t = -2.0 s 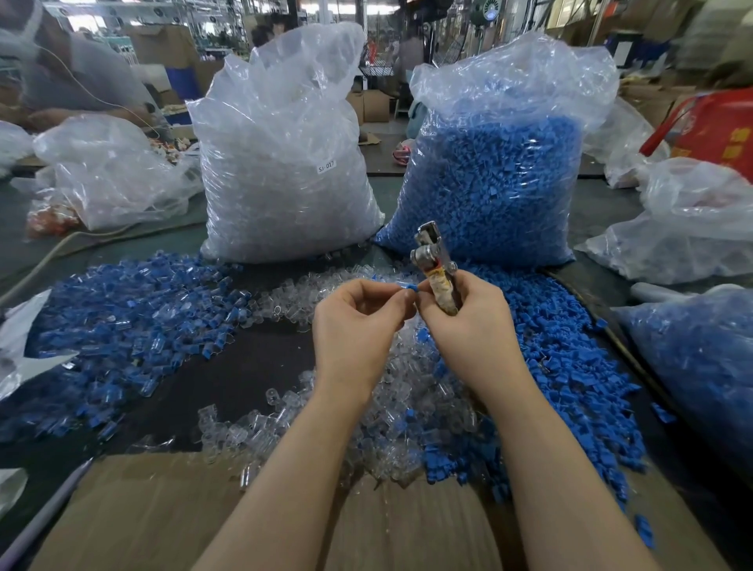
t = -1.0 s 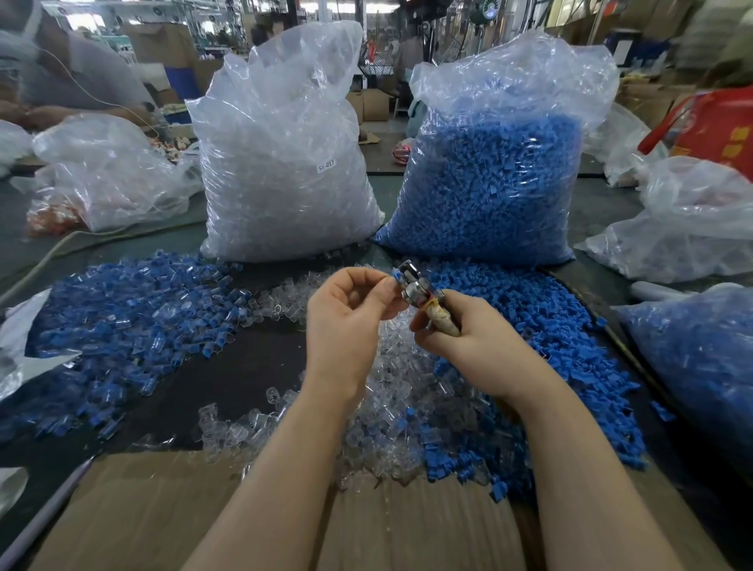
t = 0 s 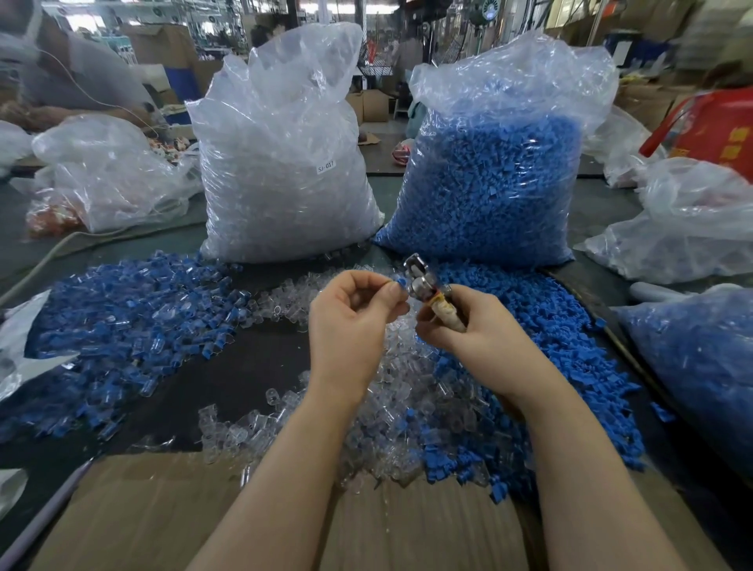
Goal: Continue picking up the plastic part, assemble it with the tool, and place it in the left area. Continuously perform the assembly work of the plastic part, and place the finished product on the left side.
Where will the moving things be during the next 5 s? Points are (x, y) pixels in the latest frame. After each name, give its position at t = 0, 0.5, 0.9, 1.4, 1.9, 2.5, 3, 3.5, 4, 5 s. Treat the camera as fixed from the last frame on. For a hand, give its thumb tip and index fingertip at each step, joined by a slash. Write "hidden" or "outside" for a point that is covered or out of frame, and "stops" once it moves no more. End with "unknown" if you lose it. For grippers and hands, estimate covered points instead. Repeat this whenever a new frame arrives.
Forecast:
metal pliers with red handles: (428, 290) (423, 295) (423, 297) (510, 313) (502, 319) (493, 317) (485, 287) (475, 269) (455, 262) (429, 270)
small clear plastic cap: hidden hidden hidden hidden hidden (337, 334) (365, 307) (387, 302) (397, 298) (400, 292)
left hand: (393, 289)/(393, 288) (391, 286)/(393, 284) (389, 286)/(391, 284) (178, 332)/(185, 319) (295, 305)/(294, 298) (342, 330)/(341, 324) (372, 322)/(370, 294) (392, 312)/(390, 296) (398, 301)/(392, 297) (406, 294)/(400, 296)
right hand: (415, 324)/(421, 322) (416, 329)/(419, 329) (426, 329)/(422, 328) (511, 345)/(528, 349) (507, 352)/(522, 353) (498, 344)/(514, 347) (485, 316)/(480, 314) (450, 304)/(455, 298) (428, 286)/(433, 291) (413, 300)/(412, 298)

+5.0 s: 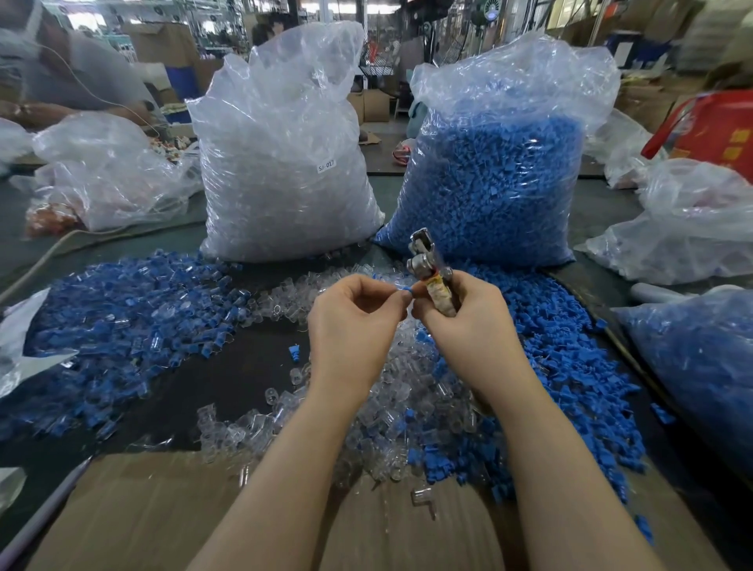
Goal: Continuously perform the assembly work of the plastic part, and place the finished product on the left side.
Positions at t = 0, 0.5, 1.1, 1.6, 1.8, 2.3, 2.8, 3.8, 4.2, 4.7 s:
metal pliers with red handles: (431, 270) (425, 295) (424, 295) (463, 290) (509, 300) (503, 318) (485, 319) (489, 310) (470, 264) (449, 267)
small clear plastic cap: (401, 291) (398, 282) (396, 281) (301, 277) hidden hidden hidden hidden hidden hidden
small blue plastic insert: (407, 287) (403, 279) (400, 276) (301, 272) hidden hidden hidden hidden hidden hidden
small clear plastic cap: hidden hidden hidden hidden hidden hidden hidden (385, 300) (396, 298) (409, 293)
left hand: (407, 293)/(401, 295) (393, 287)/(393, 286) (393, 286)/(394, 286) (303, 280)/(307, 279) (210, 308)/(215, 298) (255, 283)/(257, 281) (315, 348)/(321, 346) (387, 304)/(376, 302) (399, 304)/(393, 299) (413, 302)/(407, 297)
right hand: (415, 299)/(413, 298) (417, 329)/(419, 324) (427, 330)/(419, 329) (462, 309)/(472, 321) (513, 328)/(524, 330) (507, 345)/(526, 335) (493, 339)/(504, 341) (498, 337)/(507, 345) (439, 288)/(445, 292) (423, 287)/(436, 296)

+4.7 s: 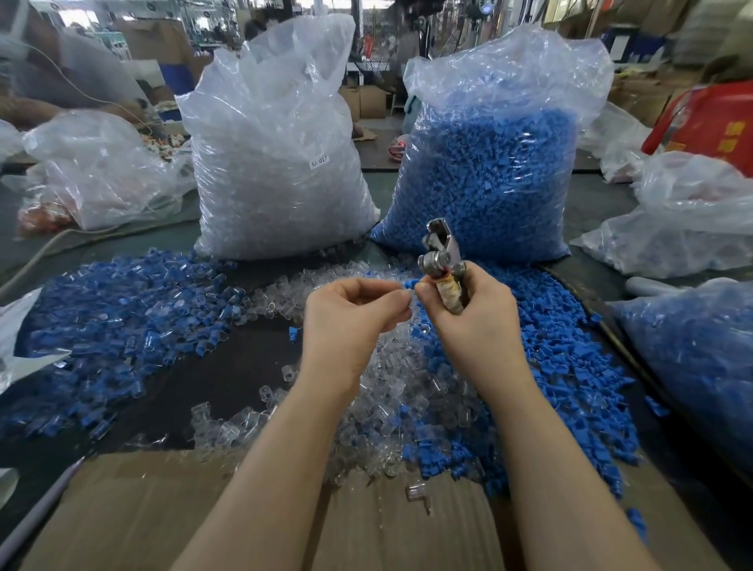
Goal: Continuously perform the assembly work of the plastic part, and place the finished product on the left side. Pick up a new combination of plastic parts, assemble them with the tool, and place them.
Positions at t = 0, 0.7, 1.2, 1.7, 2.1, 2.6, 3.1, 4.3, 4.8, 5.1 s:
metal pliers with red handles: (442, 263) (431, 270) (422, 289) (421, 288) (421, 290) (481, 307) (476, 324) (472, 292) (472, 271) (462, 268)
small clear plastic cap: (402, 288) (396, 285) (392, 276) (392, 274) (392, 274) hidden hidden hidden hidden hidden
small blue plastic insert: (411, 284) (402, 285) (397, 273) (396, 272) (396, 271) hidden hidden hidden hidden hidden
small clear plastic cap: hidden hidden hidden hidden hidden hidden hidden (360, 341) (381, 306) (386, 302)
left hand: (407, 297)/(401, 293) (396, 284)/(395, 288) (391, 279)/(391, 279) stops
right hand: (416, 283)/(429, 291) (412, 297)/(414, 296) (409, 320)/(419, 316) (414, 318)/(416, 318) (413, 316)/(420, 319) (489, 331)/(501, 336) (493, 351)/(500, 350) (472, 311)/(486, 317) (456, 291)/(463, 292) (442, 292)/(442, 288)

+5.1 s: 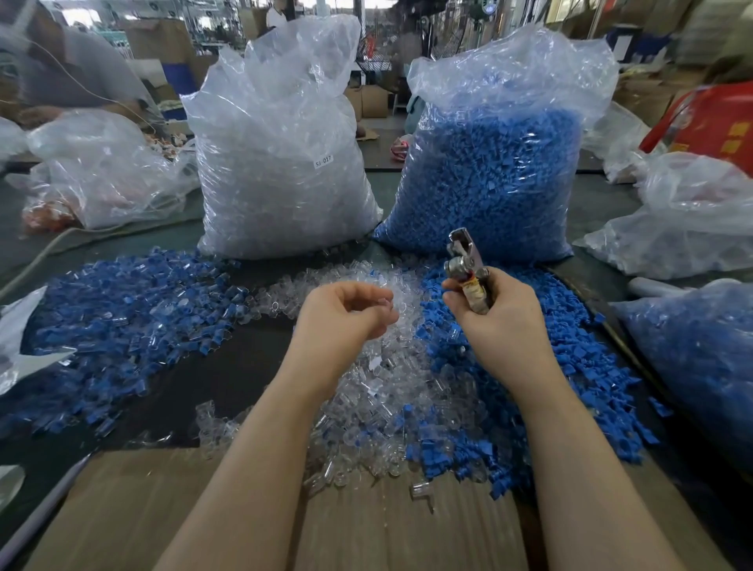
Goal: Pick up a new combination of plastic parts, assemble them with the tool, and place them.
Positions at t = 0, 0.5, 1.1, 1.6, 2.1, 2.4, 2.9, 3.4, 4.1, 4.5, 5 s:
metal pliers with red handles: (466, 268) (461, 267) (447, 267) (439, 266) (436, 283) (429, 289) (427, 289) (465, 290) (473, 316) (468, 318) (476, 294)
small clear plastic cap: (389, 301) (393, 296) (405, 294) (409, 289) (405, 283) (401, 276) (400, 276) (262, 279) hidden hidden hidden
small blue plastic insert: hidden hidden (415, 289) (416, 287) (409, 281) (405, 272) (405, 271) (261, 275) hidden hidden hidden
left hand: (392, 315)/(392, 302) (394, 296)/(395, 297) (403, 298)/(399, 297) (411, 298)/(413, 288) (402, 288)/(403, 286) (399, 281)/(402, 278) (398, 280)/(401, 276) (264, 280)/(266, 277) (296, 292)/(297, 284) (351, 345)/(357, 325) (347, 343)/(349, 341)
right hand: (445, 292)/(445, 288) (435, 285)/(445, 295) (421, 291)/(433, 299) (418, 290)/(427, 298) (422, 309)/(432, 313) (416, 316)/(427, 317) (425, 312)/(428, 317) (465, 308)/(478, 318) (482, 340)/(490, 337) (478, 340)/(489, 341) (474, 316)/(491, 321)

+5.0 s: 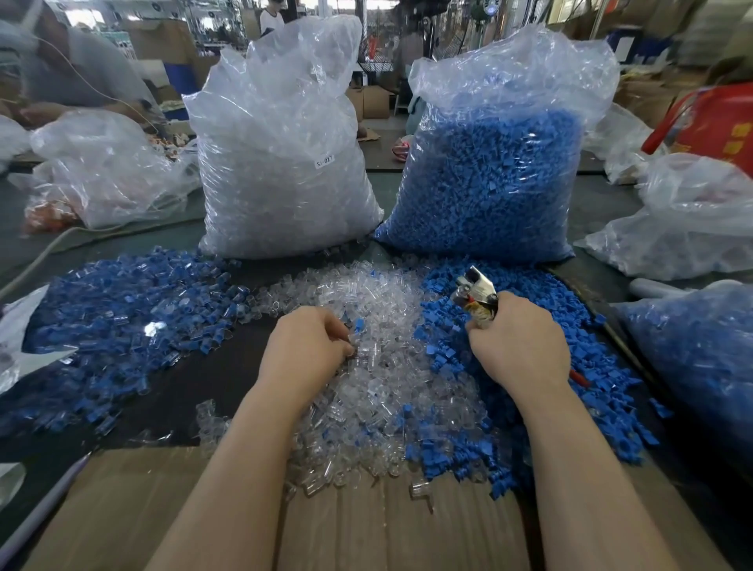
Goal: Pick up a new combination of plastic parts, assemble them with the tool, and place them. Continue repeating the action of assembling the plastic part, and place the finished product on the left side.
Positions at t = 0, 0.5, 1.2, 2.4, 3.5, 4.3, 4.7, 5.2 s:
metal pliers with red handles: (476, 294) (476, 284) (451, 265) (436, 266) (429, 294) (478, 310) (476, 321) (476, 321)
small clear plastic cap: (352, 344) (361, 316) (383, 281) (403, 286) (402, 282) hidden hidden hidden
left hand: (347, 343)/(349, 341) (355, 316)/(361, 316) (385, 283)/(381, 284) (410, 294)/(407, 286) (401, 288)/(399, 280) (216, 295)/(220, 291) unknown
right hand: (475, 317)/(492, 322) (469, 302)/(485, 307) (426, 287)/(434, 297) (418, 290)/(421, 297) (428, 320)/(422, 322) (482, 332)/(496, 339) (484, 346)/(496, 347) (485, 348)/(496, 350)

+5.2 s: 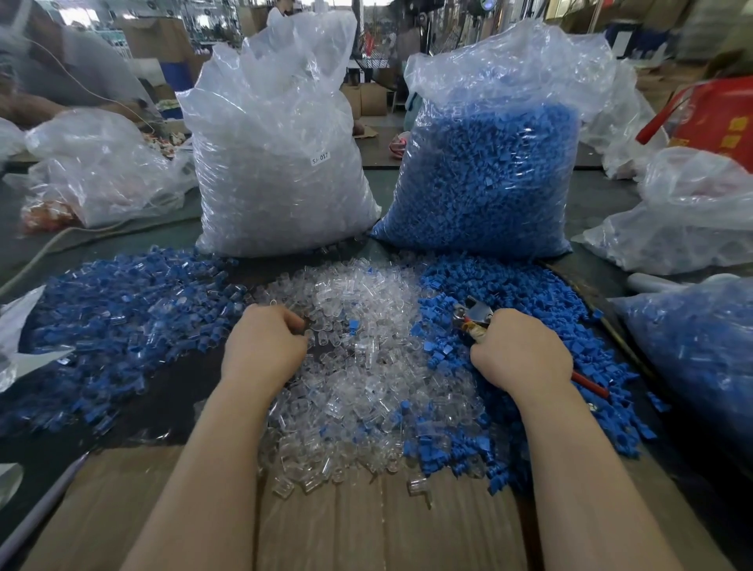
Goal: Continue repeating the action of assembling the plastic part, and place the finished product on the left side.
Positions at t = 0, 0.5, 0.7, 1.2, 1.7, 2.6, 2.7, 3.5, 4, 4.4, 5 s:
metal pliers with red handles: (473, 318) (475, 301) (474, 283) (459, 271) (457, 261) (442, 260) (438, 260) (428, 285) (425, 290) (423, 292) (443, 288)
small clear plastic cap: (306, 333) (327, 312) (377, 307) (390, 305) (397, 295) (404, 286) (404, 284) (393, 277) (398, 277) (396, 278) hidden
left hand: (299, 335)/(303, 325) (333, 313)/(325, 306) (374, 316)/(380, 301) (394, 323)/(392, 300) (402, 298)/(385, 298) (411, 293)/(404, 288) (409, 292)/(403, 287) (391, 283)/(389, 281) (398, 284)/(399, 279) (396, 285)/(396, 283) (213, 304)/(220, 299)
right hand: (483, 345)/(494, 346) (479, 328)/(492, 333) (471, 307)/(483, 315) (451, 300)/(454, 296) (434, 291)/(434, 292) (413, 281)/(421, 283) (411, 281)/(420, 284) (415, 307)/(426, 309) (413, 313)/(426, 317) (420, 313)/(423, 317) (434, 309)/(447, 316)

